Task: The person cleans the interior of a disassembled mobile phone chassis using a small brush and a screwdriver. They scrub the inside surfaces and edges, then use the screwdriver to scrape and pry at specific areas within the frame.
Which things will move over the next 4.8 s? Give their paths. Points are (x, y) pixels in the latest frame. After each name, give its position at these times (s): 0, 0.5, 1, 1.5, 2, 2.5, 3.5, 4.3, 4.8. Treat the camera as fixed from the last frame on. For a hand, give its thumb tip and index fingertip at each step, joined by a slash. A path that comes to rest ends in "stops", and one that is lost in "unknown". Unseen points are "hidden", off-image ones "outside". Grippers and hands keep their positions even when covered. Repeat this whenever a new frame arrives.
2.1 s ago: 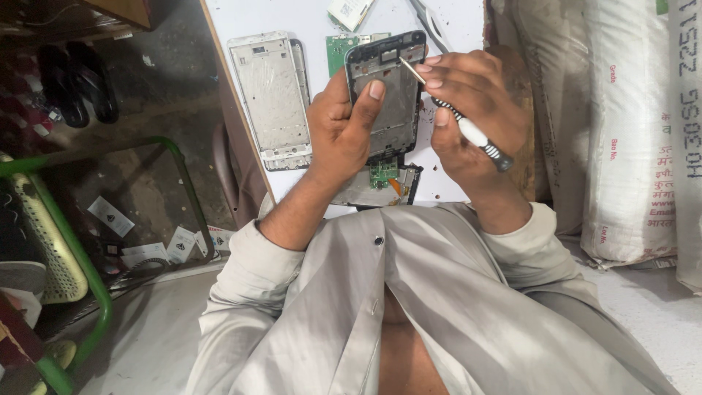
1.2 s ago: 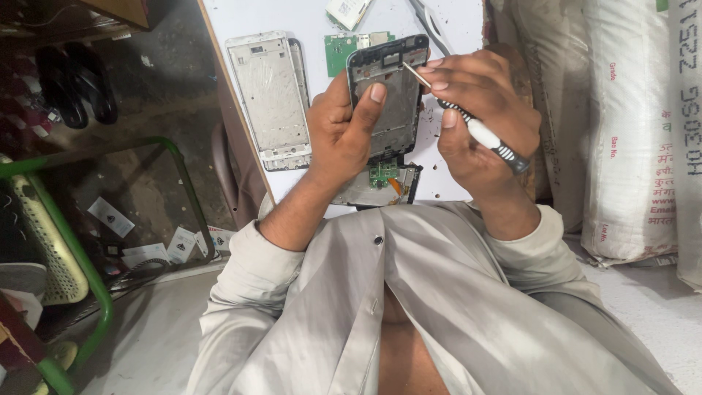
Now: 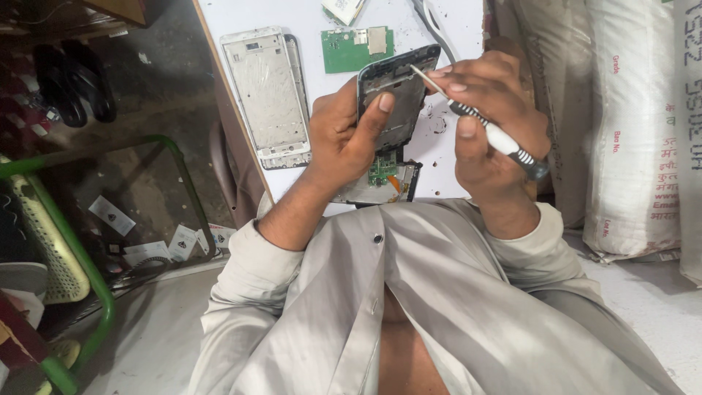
black phone chassis: (394, 101) (395, 95) (396, 93) (385, 98) (391, 101) (390, 99) (394, 107) (395, 112) (396, 115)
black and white screwdriver: (486, 126) (454, 143) (437, 149) (454, 144) (453, 139) (448, 132) (481, 123) (498, 109) (507, 92)
left hand: (387, 98)/(396, 81) (390, 95)/(397, 80) (392, 97)/(398, 77) (374, 87)/(383, 71) (380, 90)/(389, 72) (380, 88)/(388, 70) (383, 92)/(393, 76) (384, 95)/(395, 79) (383, 99)/(397, 86)
right hand: (459, 116)/(454, 88) (427, 122)/(429, 100) (417, 122)/(419, 102) (430, 123)/(428, 104) (427, 118)/(423, 99) (422, 107)/(418, 92) (452, 100)/(441, 90) (477, 96)/(457, 80) (494, 82)/(466, 82)

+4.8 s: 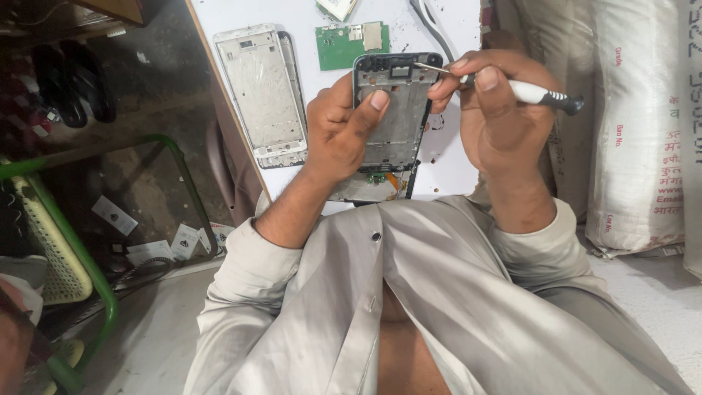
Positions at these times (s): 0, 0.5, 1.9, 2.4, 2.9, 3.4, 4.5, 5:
black phone chassis: (394, 112) (395, 115) (402, 114) (406, 114) stops
black and white screwdriver: (506, 87) (505, 81) (491, 70) (488, 63) (488, 61) (490, 69) (486, 65) (486, 65)
left hand: (381, 96)/(394, 83) (383, 99)/(396, 83) (393, 99)/(404, 81) (402, 102)/(405, 83) (403, 103)/(407, 88) (406, 104)/(395, 110) (404, 98)/(407, 93) (406, 103)/(401, 106)
right hand: (492, 77)/(464, 78) (492, 71)/(466, 79) (435, 77)/(453, 54) (431, 88)/(456, 62) (433, 85)/(455, 65) (436, 87)/(457, 80) (433, 84)/(451, 70) (431, 83)/(453, 73)

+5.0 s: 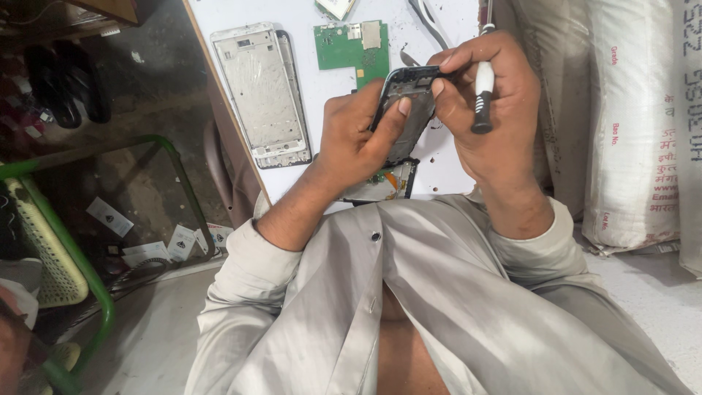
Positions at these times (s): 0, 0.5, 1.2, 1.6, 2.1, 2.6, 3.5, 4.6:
black phone chassis: (406, 115) (407, 115) (398, 109) (394, 104) stops
black and white screwdriver: (485, 64) (483, 66) (518, 66) (476, 119) (473, 124) (479, 119) (469, 125) (470, 125)
left hand: (405, 102)/(399, 105) (406, 100)/(400, 107) (391, 89)/(406, 75) (384, 81)/(395, 67) (382, 84)/(391, 65) stops
right hand: (429, 82)/(452, 72) (431, 84)/(451, 80) (505, 66)/(496, 27) (478, 113)/(459, 81) (467, 116)/(449, 87) (479, 112)/(455, 83) (461, 106)/(445, 86) (446, 100)/(437, 88)

